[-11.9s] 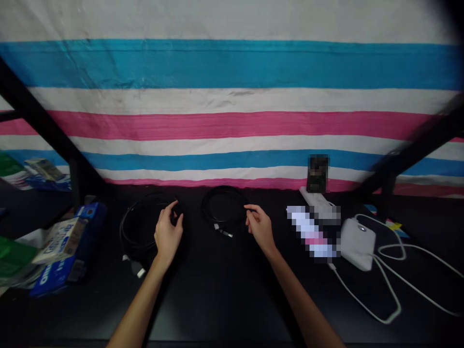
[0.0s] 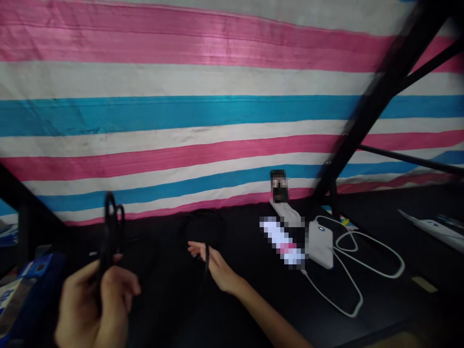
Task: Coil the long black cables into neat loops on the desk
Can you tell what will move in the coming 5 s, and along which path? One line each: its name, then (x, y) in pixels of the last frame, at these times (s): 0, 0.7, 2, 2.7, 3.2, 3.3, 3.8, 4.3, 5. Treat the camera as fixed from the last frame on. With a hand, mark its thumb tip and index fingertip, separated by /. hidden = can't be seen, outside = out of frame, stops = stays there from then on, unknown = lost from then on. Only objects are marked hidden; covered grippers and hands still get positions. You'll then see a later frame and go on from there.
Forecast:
long black cable: (149, 259) (202, 273) (191, 251) (190, 252) (173, 241) (181, 236) (200, 228) stops
left hand: (133, 266)/(130, 257) (191, 241)/(188, 233) (171, 239)/(173, 234) (171, 243)/(168, 234) (105, 248)/(117, 238) (86, 254)/(101, 242) (140, 239)/(142, 240) (75, 251)/(93, 261) (105, 241)/(117, 245)
right hand: (202, 245)/(187, 245) (213, 247)/(199, 242) (211, 232)/(204, 236) (212, 231)/(204, 243) (229, 226)/(219, 233) (256, 217)/(247, 219) (269, 211)/(260, 215) (287, 210)/(275, 213) (270, 207)/(263, 209)

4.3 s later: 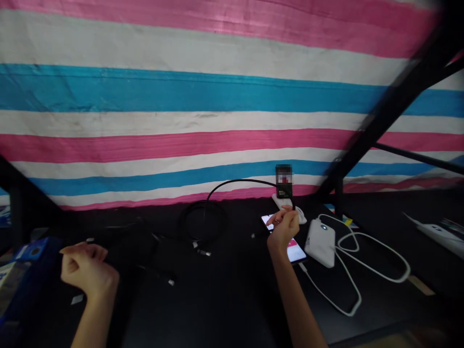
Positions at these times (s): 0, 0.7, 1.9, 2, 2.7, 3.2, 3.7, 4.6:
long black cable: (199, 222) (199, 220) (183, 228) (187, 219) (184, 230) (186, 227) (157, 267) (172, 277)
left hand: (68, 240)/(89, 250) (101, 230)/(114, 234) (126, 229)/(120, 258) (106, 229)/(105, 258) (148, 238)/(154, 228) (127, 246)/(129, 237) (161, 235)/(149, 210) (137, 283)/(146, 285)
right hand: (296, 208)/(282, 210) (279, 204)/(270, 205) (233, 217)/(230, 218) (250, 211)/(246, 213) (222, 225)/(213, 224) (259, 205)/(251, 204) (182, 235)/(164, 230) (190, 244)/(192, 242)

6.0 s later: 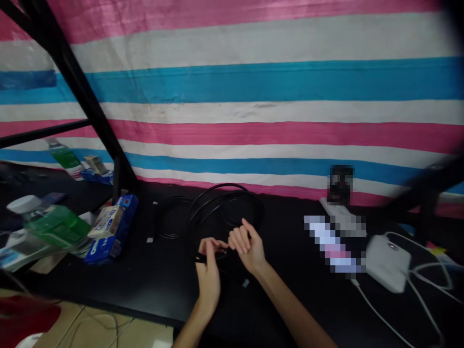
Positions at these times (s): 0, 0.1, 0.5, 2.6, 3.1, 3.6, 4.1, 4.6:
long black cable: (218, 222) (215, 220) (223, 236) (232, 224) (231, 225) (233, 224) (241, 216) (234, 210)
left hand: (210, 239)/(219, 245) (203, 237)/(211, 240) (208, 228)/(207, 230) unknown
right hand: (241, 219)/(251, 248) (240, 220)/(248, 249) (238, 217)/(246, 203) (253, 209)/(251, 220) (252, 209)/(251, 220) (250, 212)/(246, 223) (274, 205)/(266, 213) (253, 209)/(250, 206)

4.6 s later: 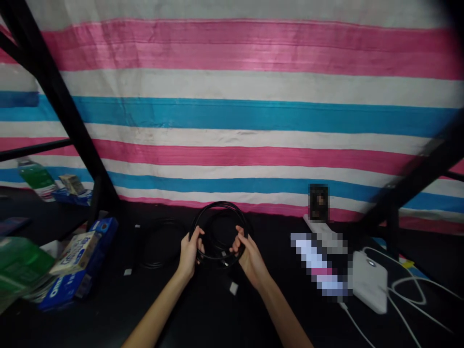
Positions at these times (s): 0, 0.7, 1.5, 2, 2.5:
long black cable: (220, 233) (217, 234) (225, 231) (226, 254) (230, 264)
left hand: (200, 226)/(203, 233) (170, 212)/(177, 219) (199, 227)/(201, 217) (191, 261)/(188, 269) (153, 277)/(156, 298)
right hand: (239, 232)/(236, 228) (258, 227)/(246, 227) (251, 241)/(246, 218) (267, 238)/(258, 221) (290, 238)/(280, 224)

